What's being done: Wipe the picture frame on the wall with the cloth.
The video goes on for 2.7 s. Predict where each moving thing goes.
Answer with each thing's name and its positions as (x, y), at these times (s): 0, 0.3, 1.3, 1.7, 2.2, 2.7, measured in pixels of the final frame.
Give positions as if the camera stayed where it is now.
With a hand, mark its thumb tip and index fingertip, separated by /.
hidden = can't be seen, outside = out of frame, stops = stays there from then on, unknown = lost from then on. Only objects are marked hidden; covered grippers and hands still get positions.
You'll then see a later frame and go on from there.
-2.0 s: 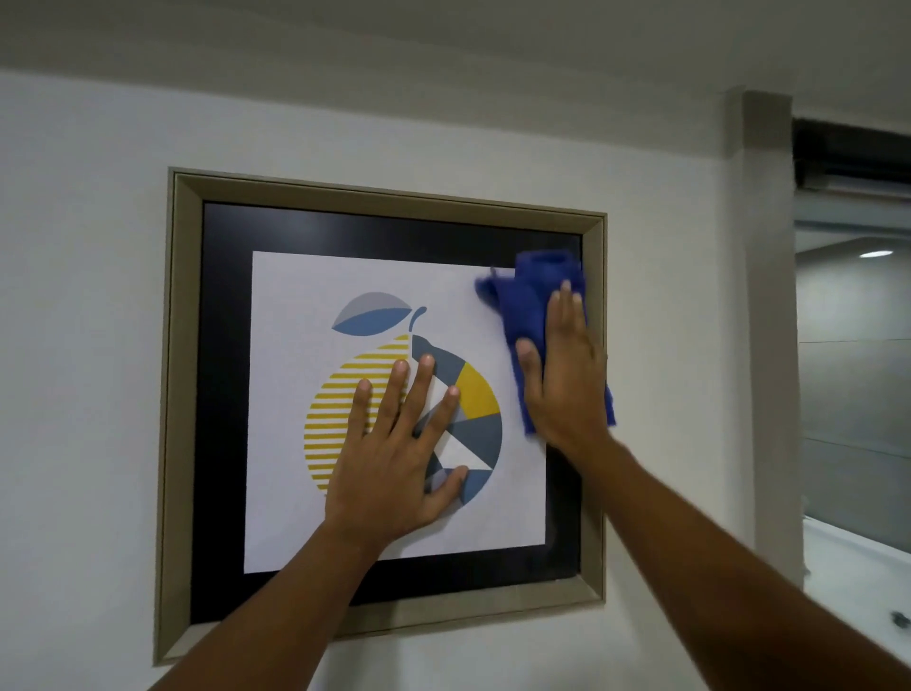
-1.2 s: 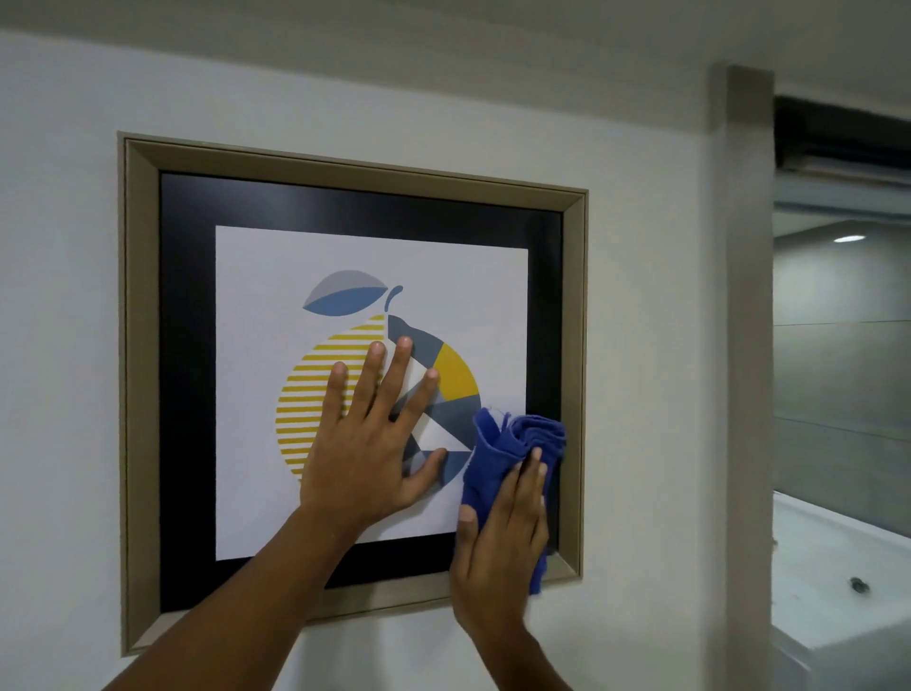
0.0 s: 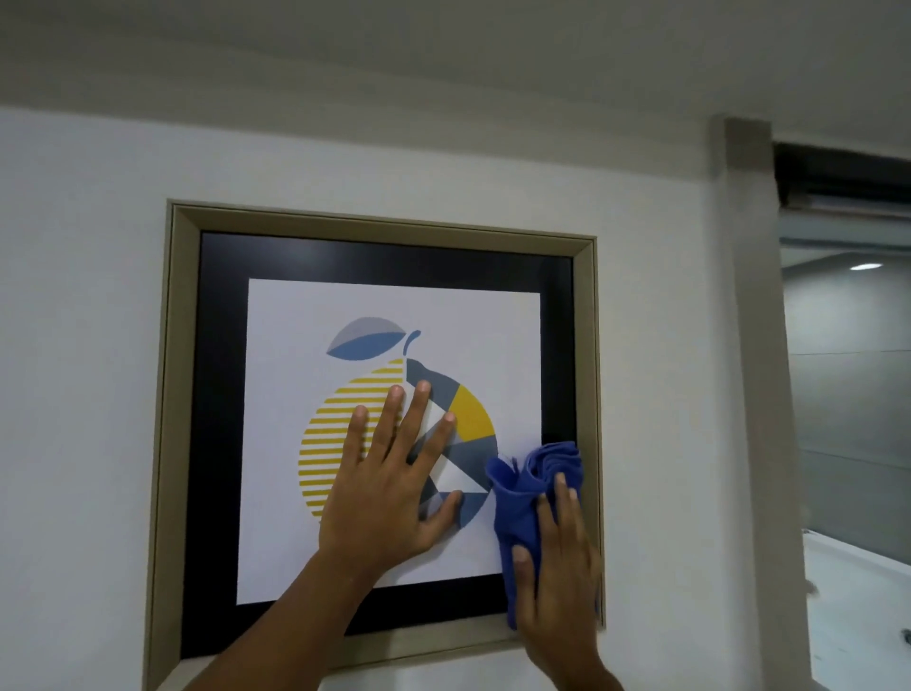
blue cloth: (538, 516) (539, 331) (534, 360) (541, 415) (628, 600) outside
left hand: (455, 483)/(444, 405) (456, 485)/(442, 408) (455, 484)/(441, 407) (456, 484)/(440, 407) (622, 664)/(579, 560) outside
right hand: (524, 535)/(547, 479) (521, 341)/(547, 300) (507, 369)/(551, 323) (511, 448)/(551, 396) (620, 659)/(620, 587) outside

